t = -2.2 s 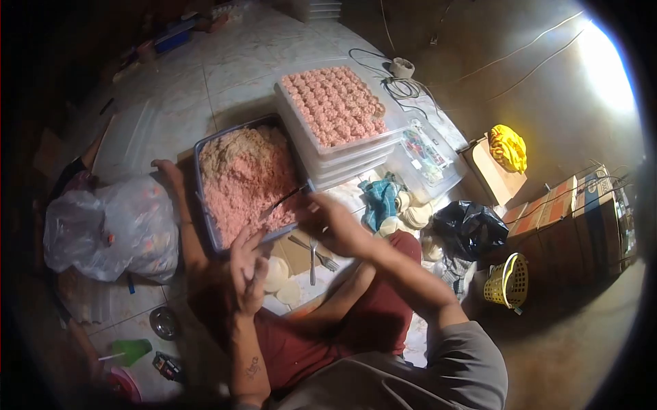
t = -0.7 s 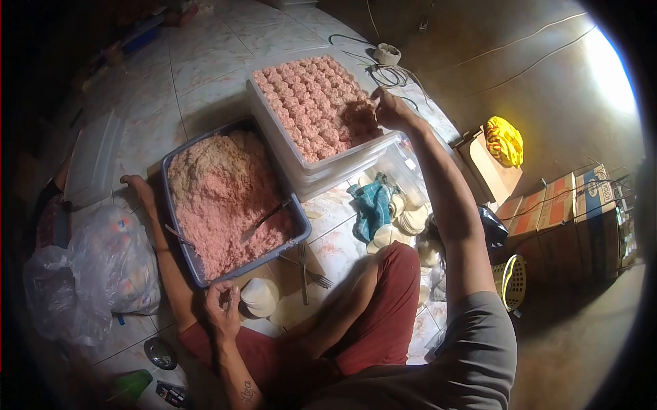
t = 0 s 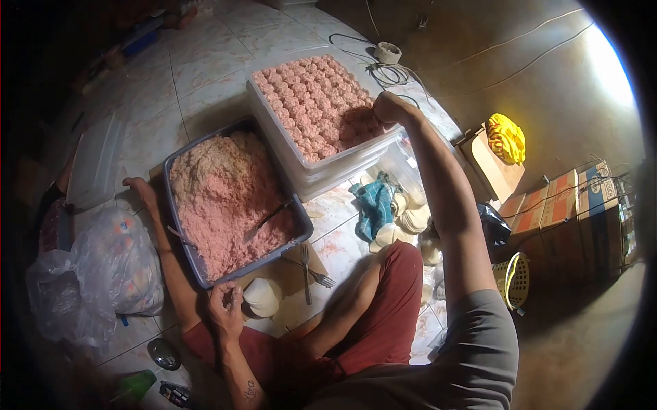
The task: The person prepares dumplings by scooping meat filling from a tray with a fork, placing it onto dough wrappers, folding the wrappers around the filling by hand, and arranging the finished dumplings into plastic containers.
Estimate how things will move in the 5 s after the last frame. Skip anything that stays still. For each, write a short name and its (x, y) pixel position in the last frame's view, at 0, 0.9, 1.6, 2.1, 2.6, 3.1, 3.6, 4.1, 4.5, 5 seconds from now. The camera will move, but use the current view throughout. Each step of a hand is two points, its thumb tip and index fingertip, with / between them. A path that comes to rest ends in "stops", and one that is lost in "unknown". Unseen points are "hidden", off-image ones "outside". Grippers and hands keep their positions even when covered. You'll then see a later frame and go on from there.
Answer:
metal fork: (267, 218) (258, 224) (256, 223) (263, 221) (270, 219) (276, 217) (286, 227) (264, 285) (261, 318) (267, 310)
round dumpling wrapper with meat filling: hidden hidden (264, 297) (264, 298) (262, 297) (266, 296) (270, 315) (232, 309) (236, 322) (253, 323)
left hand: (238, 289)/(236, 287) (262, 304)/(262, 292) (257, 296)/(251, 289) (255, 296)/(257, 291) (253, 290)/(248, 287) (260, 296)/(257, 298) (268, 309)/(270, 314) (200, 316)/(226, 290) (196, 318)/(225, 298) (210, 316)/(256, 300)
right hand: (375, 112)/(374, 119) (256, 215)/(268, 213) (267, 220)/(270, 216) (248, 200)/(244, 199) (248, 212)/(249, 213) (271, 220)/(275, 214) (293, 238)/(296, 234) (284, 302)/(280, 298) (282, 326)/(276, 325) (298, 317)/(279, 316)

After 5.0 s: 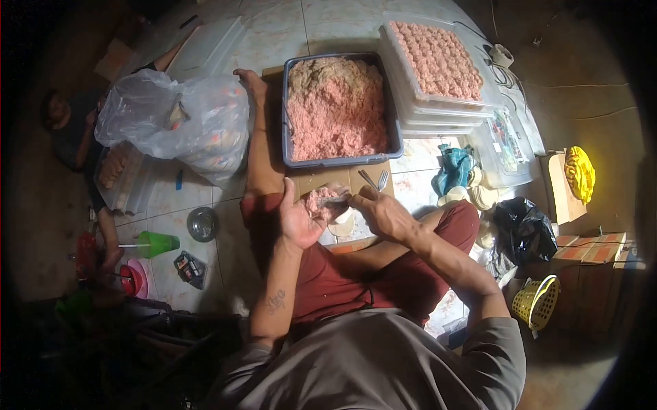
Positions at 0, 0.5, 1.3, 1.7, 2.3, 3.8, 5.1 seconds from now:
metal fork: (337, 200) (344, 213) (354, 209) (357, 217) (350, 211) (354, 209) (356, 208)
left hand: (286, 179)/(335, 182) (296, 181)/(334, 184) (348, 201)/(340, 189) (346, 199)/(327, 187) (356, 209)/(339, 195) (349, 209)/(336, 192) (354, 204)/(340, 195)
right hand: (366, 210)/(350, 201) (374, 216)/(368, 210) (362, 214)/(353, 213) (368, 222)/(360, 222) (360, 223)/(352, 216) (378, 221)/(372, 213) (376, 221)/(371, 215)

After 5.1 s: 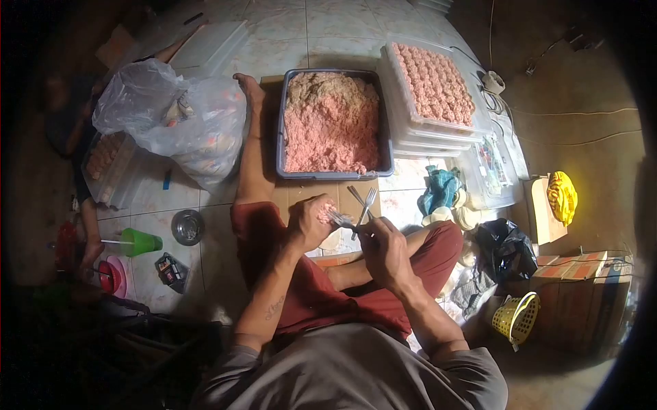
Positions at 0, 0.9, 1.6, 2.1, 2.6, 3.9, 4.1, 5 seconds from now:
metal fork: (345, 222) (363, 202) (372, 153) (372, 153) (372, 153) (347, 150) (344, 158) (366, 169)
round dumpling wrapper with meat filling: (325, 213) (321, 211) (356, 177) (483, 106) (475, 115) hidden hidden hidden
round dumpling wrapper with meat filling: hidden hidden hidden hidden hidden (330, 209) (329, 212) (318, 181)
left hand: (346, 218)/(332, 209) (341, 227)/(331, 213) (368, 196)/(354, 161) (313, 193)/(314, 184) (321, 194)/(319, 185) (337, 214)/(334, 212) (339, 207)/(336, 204) (297, 163)/(327, 159)
right hand: (368, 235)/(364, 229) (386, 226)/(385, 218) (357, 190)/(356, 169) (485, 105)/(486, 91) (478, 124)/(479, 91) (349, 143)/(346, 141) (350, 153)/(347, 156) (378, 171)/(372, 163)

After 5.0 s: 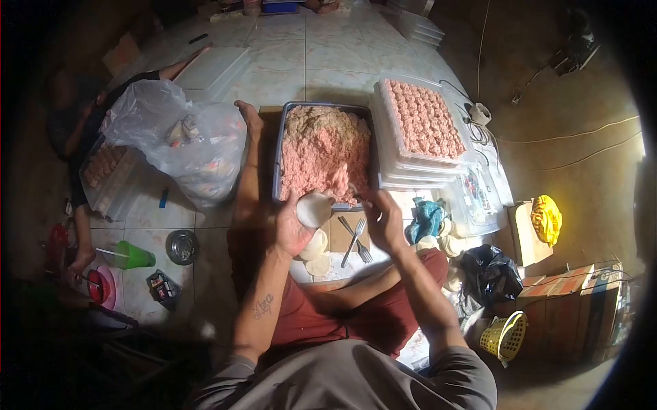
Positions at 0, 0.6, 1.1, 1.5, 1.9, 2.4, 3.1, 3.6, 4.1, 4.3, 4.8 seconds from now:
metal fork: (357, 200) (332, 235) (318, 249) (321, 237) (322, 240) (328, 208) (339, 241) (339, 245) (335, 245) (335, 255) (333, 257)
round dumpling wrapper with meat filling: (313, 210) (290, 231) (299, 237) (309, 242) (295, 240) (308, 246) (304, 224) (297, 225) (301, 229) stops
left hand: (294, 192)/(321, 190) (259, 220)/(296, 206) (261, 220)/(304, 214) (271, 220)/(316, 218) (272, 220)/(298, 217) (321, 255)/(324, 240) (320, 233)/(307, 215) (326, 236)/(304, 220) (322, 235)/(307, 223) (326, 242)/(312, 224) (323, 238)/(304, 230)
right hand: (368, 202)/(363, 195) (355, 251)/(351, 241) (338, 259)/(330, 251) (347, 245)/(337, 238) (340, 254)/(341, 249) (337, 221)/(336, 218) (346, 253)/(337, 252) (349, 259)/(342, 251) (349, 261)/(342, 253) (343, 272)/(335, 267) (342, 270)/(335, 262)

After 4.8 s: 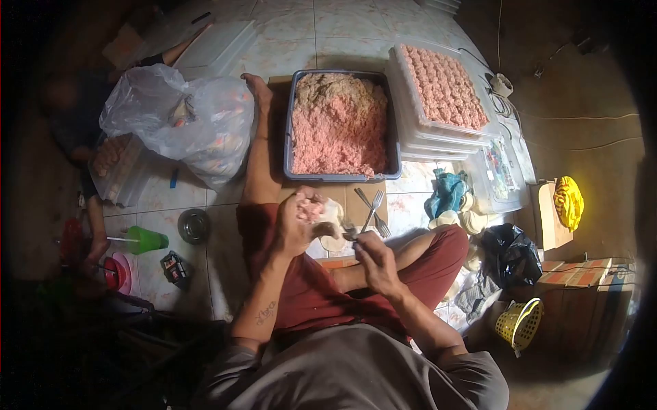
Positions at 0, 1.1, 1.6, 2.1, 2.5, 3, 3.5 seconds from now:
metal fork: (349, 233) (344, 218) (351, 218) (355, 219) (354, 191) (354, 159) (354, 159)
round dumpling wrapper with meat filling: (311, 209) (324, 213) (323, 211) (317, 215) (333, 192) (492, 119) (483, 124)
left hand: (335, 215)/(316, 207) (341, 219)/(332, 209) (343, 217)/(331, 209) (341, 224)/(331, 212) (347, 195)/(345, 182) (317, 189)/(316, 192) (328, 189)/(320, 191)
right hand: (357, 248)/(349, 240) (367, 234)/(364, 230) (367, 233)/(362, 229) (378, 232)/(372, 226) (351, 174)/(351, 157) (498, 117)/(502, 103) (482, 130)/(491, 104)

